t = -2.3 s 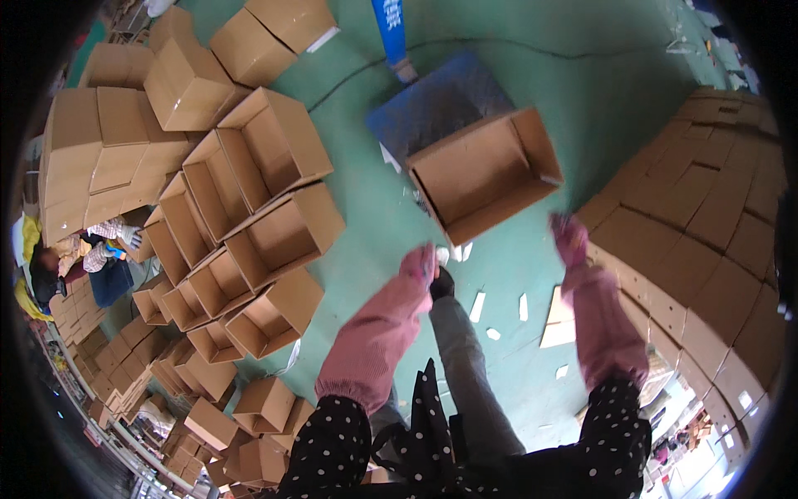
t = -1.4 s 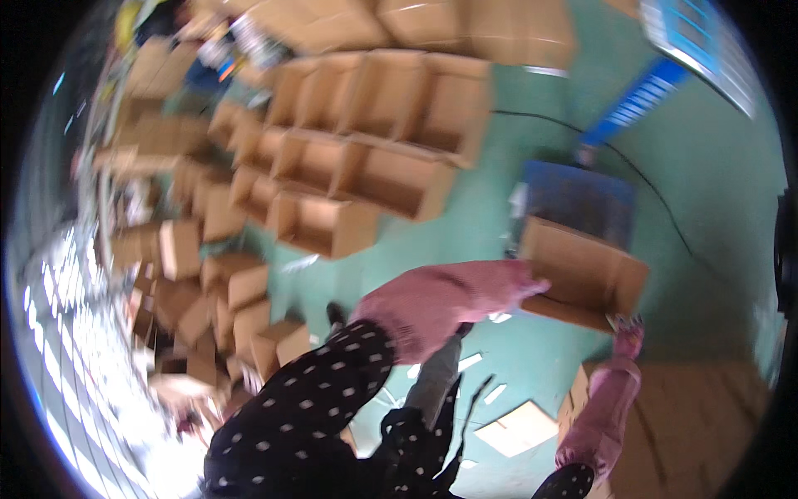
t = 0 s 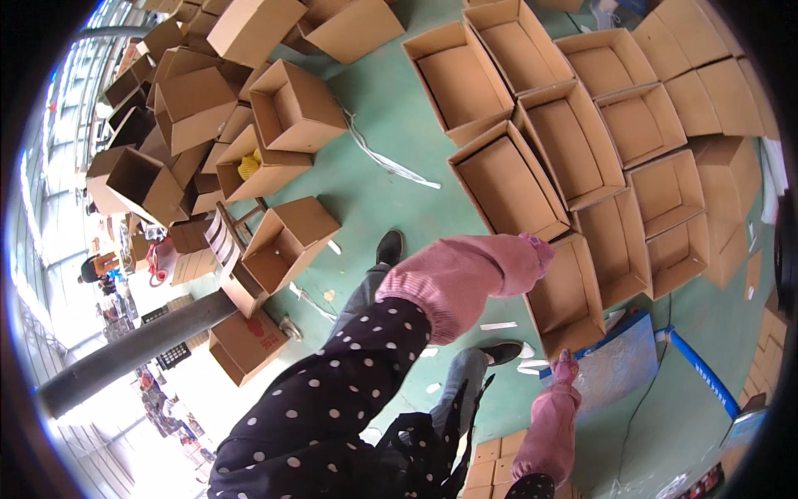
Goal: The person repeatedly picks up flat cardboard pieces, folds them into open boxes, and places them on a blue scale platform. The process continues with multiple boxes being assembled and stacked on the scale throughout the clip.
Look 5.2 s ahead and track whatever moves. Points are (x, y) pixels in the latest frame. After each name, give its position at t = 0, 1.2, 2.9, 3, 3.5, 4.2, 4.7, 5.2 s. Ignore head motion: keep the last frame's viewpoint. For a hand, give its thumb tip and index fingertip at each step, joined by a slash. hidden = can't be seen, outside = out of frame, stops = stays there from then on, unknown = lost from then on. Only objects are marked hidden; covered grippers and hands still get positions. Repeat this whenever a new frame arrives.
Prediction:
open brown cardboard box: (564, 294) (583, 260) stops
open brown cardboard box: (257, 27) (257, 27) (467, 127) (469, 138) (432, 208) (386, 151) (467, 324) (572, 333)
left hand: (546, 263)/(539, 270) (352, 168)/(356, 174) (367, 237)/(375, 237) (370, 242)/(378, 242) (381, 183)/(373, 167) (338, 122)/(333, 114) (427, 270)/(417, 265) (556, 306)/(544, 293)
right hand: (560, 352)/(559, 355) (470, 85)/(471, 93) (483, 168)/(499, 175) (484, 179)/(500, 186) (455, 273)/(460, 282) (395, 201)/(402, 210) (500, 387)/(499, 392) (585, 395)/(581, 398)

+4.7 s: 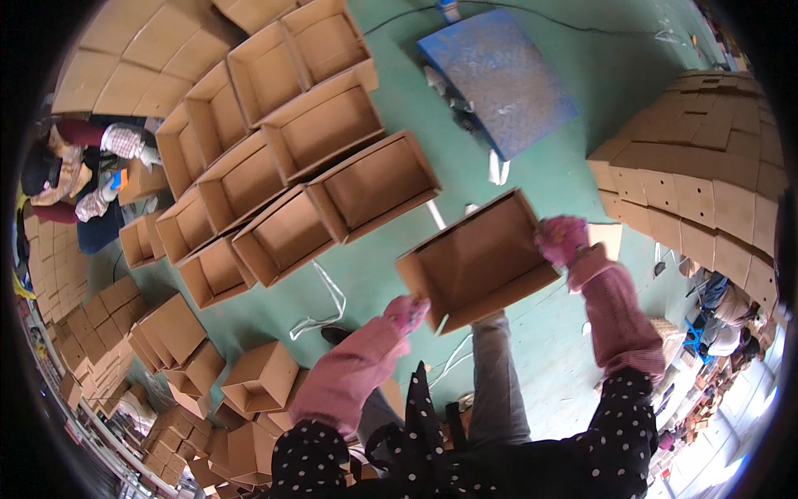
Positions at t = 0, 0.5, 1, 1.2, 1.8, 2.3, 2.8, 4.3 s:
open brown cardboard box: (479, 261) (493, 137) (481, 122) (481, 122) (465, 117) (558, 225) (369, 325) (240, 275)
left hand: (422, 302)/(419, 310) (456, 169)/(443, 183) (427, 257)/(427, 271) (424, 274)/(423, 285) (423, 156)/(418, 167) (486, 267)/(477, 280) (334, 382)/(335, 391) (201, 299)/(203, 294)
right hand: (541, 236)/(548, 235) (563, 118)/(567, 120) (515, 254)/(508, 256) (511, 257)/(505, 259) (512, 96)/(521, 96) (614, 200)/(616, 196) (430, 280)/(438, 275) (287, 291)/(295, 293)

